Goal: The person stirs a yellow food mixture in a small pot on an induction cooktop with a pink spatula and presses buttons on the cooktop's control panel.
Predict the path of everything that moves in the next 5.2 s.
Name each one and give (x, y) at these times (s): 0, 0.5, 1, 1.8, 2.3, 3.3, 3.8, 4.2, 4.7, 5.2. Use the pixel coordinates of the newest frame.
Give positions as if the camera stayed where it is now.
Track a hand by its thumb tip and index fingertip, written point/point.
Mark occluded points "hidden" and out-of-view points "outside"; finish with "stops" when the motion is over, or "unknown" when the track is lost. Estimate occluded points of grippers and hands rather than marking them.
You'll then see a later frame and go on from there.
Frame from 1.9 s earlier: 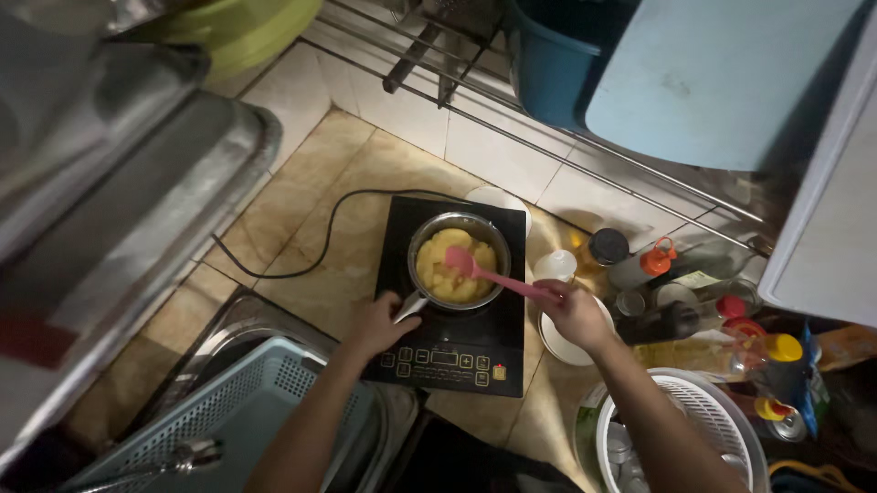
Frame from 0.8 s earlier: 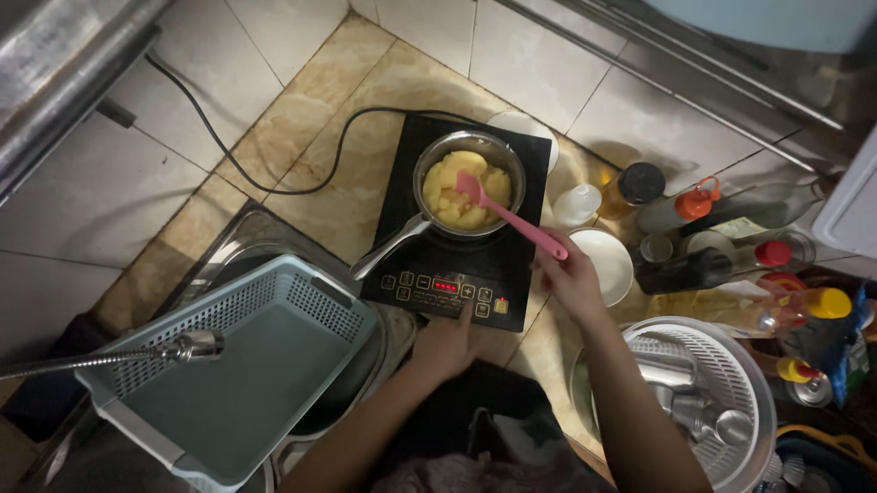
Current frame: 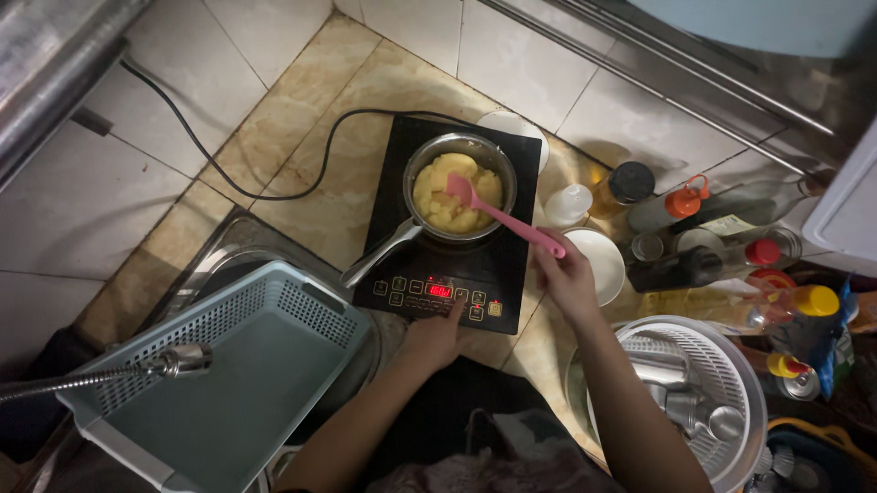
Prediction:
pink spatula: (502, 216) (505, 215) (506, 216) (495, 212) (490, 200) (495, 183) (486, 167) (478, 160) (483, 205) (466, 213)
small steel saucepan with yellow mixture: (459, 188) (459, 188) (459, 188) (459, 188) (452, 201) stops
left hand: (460, 337)/(457, 294) (437, 325)/(418, 286) (437, 326)/(415, 287) (438, 317)/(421, 278) (397, 263)/(380, 252) stops
right hand: (538, 247)/(536, 232) (545, 244)/(540, 230) (543, 245)/(538, 231) (523, 225)/(515, 212) (533, 223)/(518, 209) (527, 217)/(520, 198) (522, 203)/(518, 186) (511, 201)/(506, 183) (510, 223)/(512, 221) (512, 240)/(490, 214)

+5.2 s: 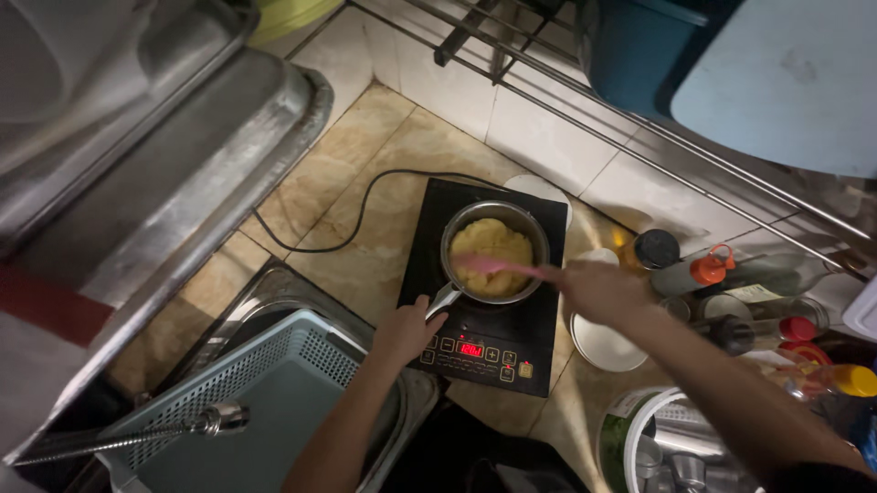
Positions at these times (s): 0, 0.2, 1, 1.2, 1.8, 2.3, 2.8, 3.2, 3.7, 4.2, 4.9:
pink spatula: (515, 268) (505, 261) (560, 211) (567, 219) (553, 245) (561, 256) (531, 286) (513, 252) (512, 280) (522, 249) (544, 238)
right hand: (564, 296)/(539, 270) (540, 286)/(526, 270) (611, 235)/(592, 223) (617, 231)/(599, 222) (597, 264)/(584, 257) (599, 272)/(592, 269) (571, 285)/(567, 284) (556, 264)/(559, 266) (559, 297)/(551, 294) (540, 262)/(544, 264) (581, 270)/(580, 267)

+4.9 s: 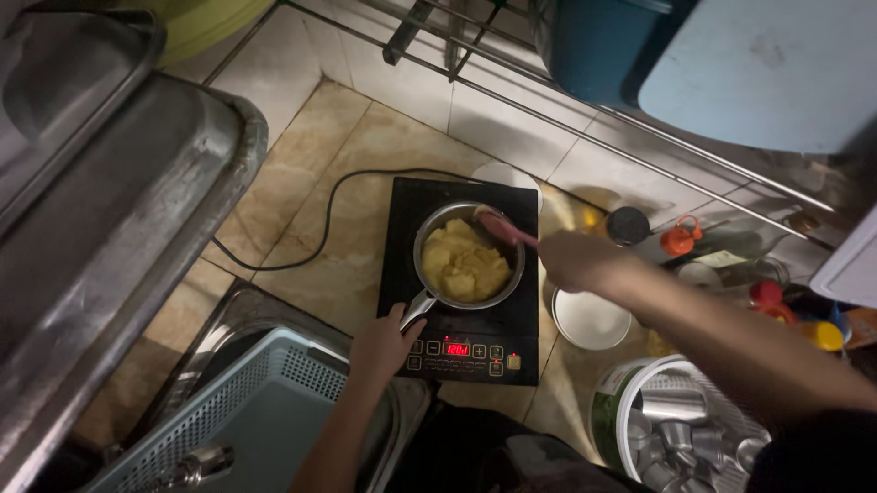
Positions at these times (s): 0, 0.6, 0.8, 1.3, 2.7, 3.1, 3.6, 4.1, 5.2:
pink spatula: (518, 236) (498, 257) (521, 241) (505, 260) (525, 253) (483, 251) (478, 265) (474, 255) (498, 285)
right hand: (558, 266)/(556, 262) (539, 275)/(526, 275) (572, 267)/(554, 256) (543, 280)/(541, 278) (574, 253)/(561, 258) (476, 263)/(493, 264) (512, 271)/(509, 271) (507, 265)/(498, 262) (525, 310)/(523, 315)

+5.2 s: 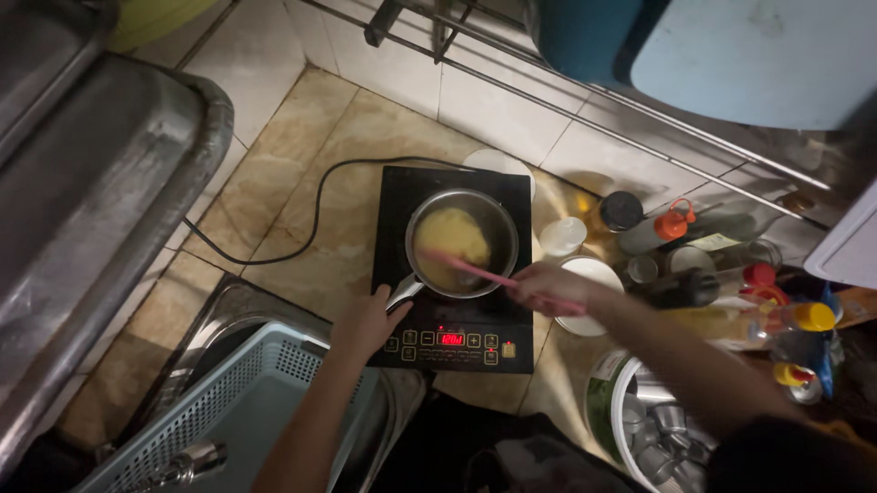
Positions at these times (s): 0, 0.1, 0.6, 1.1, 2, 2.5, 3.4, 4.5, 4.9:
pink spatula: (491, 277) (490, 279) (494, 281) (496, 272) (472, 255) (474, 242) (480, 269) (456, 251) (479, 234)
left hand: (408, 305)/(386, 300) (410, 306)/(388, 301) (411, 308)/(388, 302) (409, 307)/(385, 304) (412, 305)/(389, 298) (410, 306)/(387, 302) (421, 316)/(398, 315) stops
right hand: (518, 302)/(516, 306) (509, 293)/(504, 296) (530, 306)/(519, 291) (534, 289)/(525, 286) (500, 261)/(482, 258) (494, 268)/(494, 270) (493, 289)/(485, 272) (496, 260)/(495, 261) (517, 245)/(501, 230)

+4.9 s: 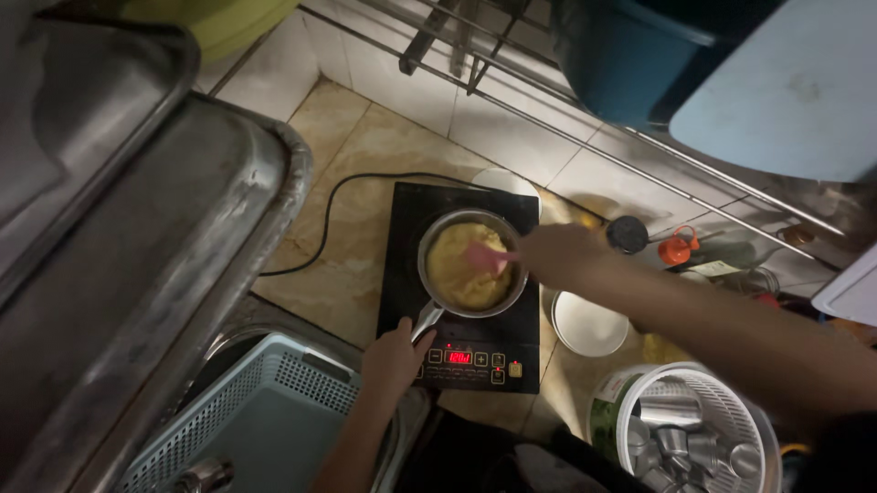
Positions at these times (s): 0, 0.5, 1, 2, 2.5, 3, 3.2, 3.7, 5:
pink spatula: (502, 256) (504, 287) (501, 264) (510, 294) (493, 293) (490, 270) (524, 259) (488, 243) (518, 227)
left hand: (432, 335)/(408, 337) (429, 334)/(405, 336) (430, 335)/(405, 338) (431, 335)/(406, 336) (430, 333)/(405, 333) (427, 332)/(402, 327) (428, 330)/(403, 320) (430, 328)/(410, 311) (430, 322)/(409, 310)
right hand: (541, 269)/(524, 253) (543, 295)/(530, 288) (519, 262)/(523, 258) (550, 324)/(533, 307) (539, 302)/(495, 301) (528, 283)/(512, 281) (577, 284)/(571, 280) (513, 260)/(512, 260) (551, 243)/(554, 245)

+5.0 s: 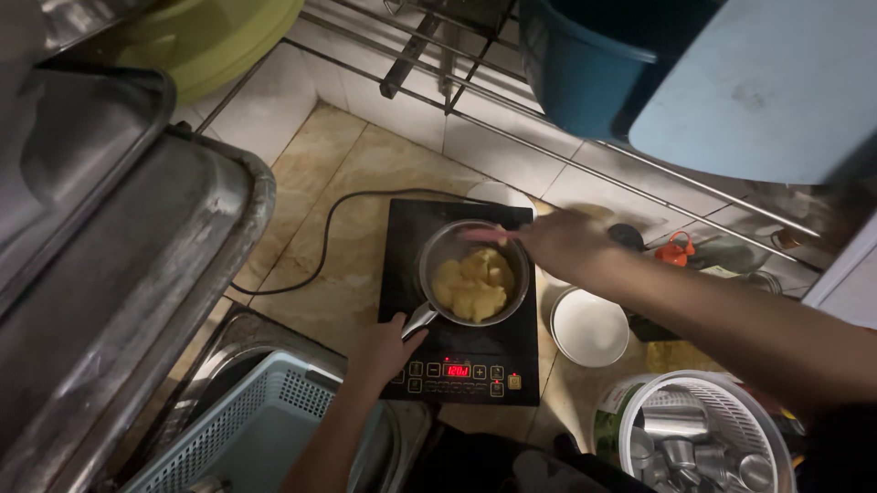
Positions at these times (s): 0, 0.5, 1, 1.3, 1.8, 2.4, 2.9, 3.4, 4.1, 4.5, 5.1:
pink spatula: (504, 236) (512, 302) (508, 297) (506, 302) (484, 277) (510, 280) (512, 300) (507, 275) (517, 262) (499, 264) (501, 270)
right hand: (537, 250)/(541, 252) (539, 304)/(537, 306) (528, 318)/(515, 312) (535, 322)/(529, 310) (520, 297)/(508, 294) (552, 302)/(539, 298) (542, 309)/(544, 314) (541, 287)/(545, 286) (550, 267)/(536, 268) (518, 287)/(523, 284) (526, 279)/(528, 282)

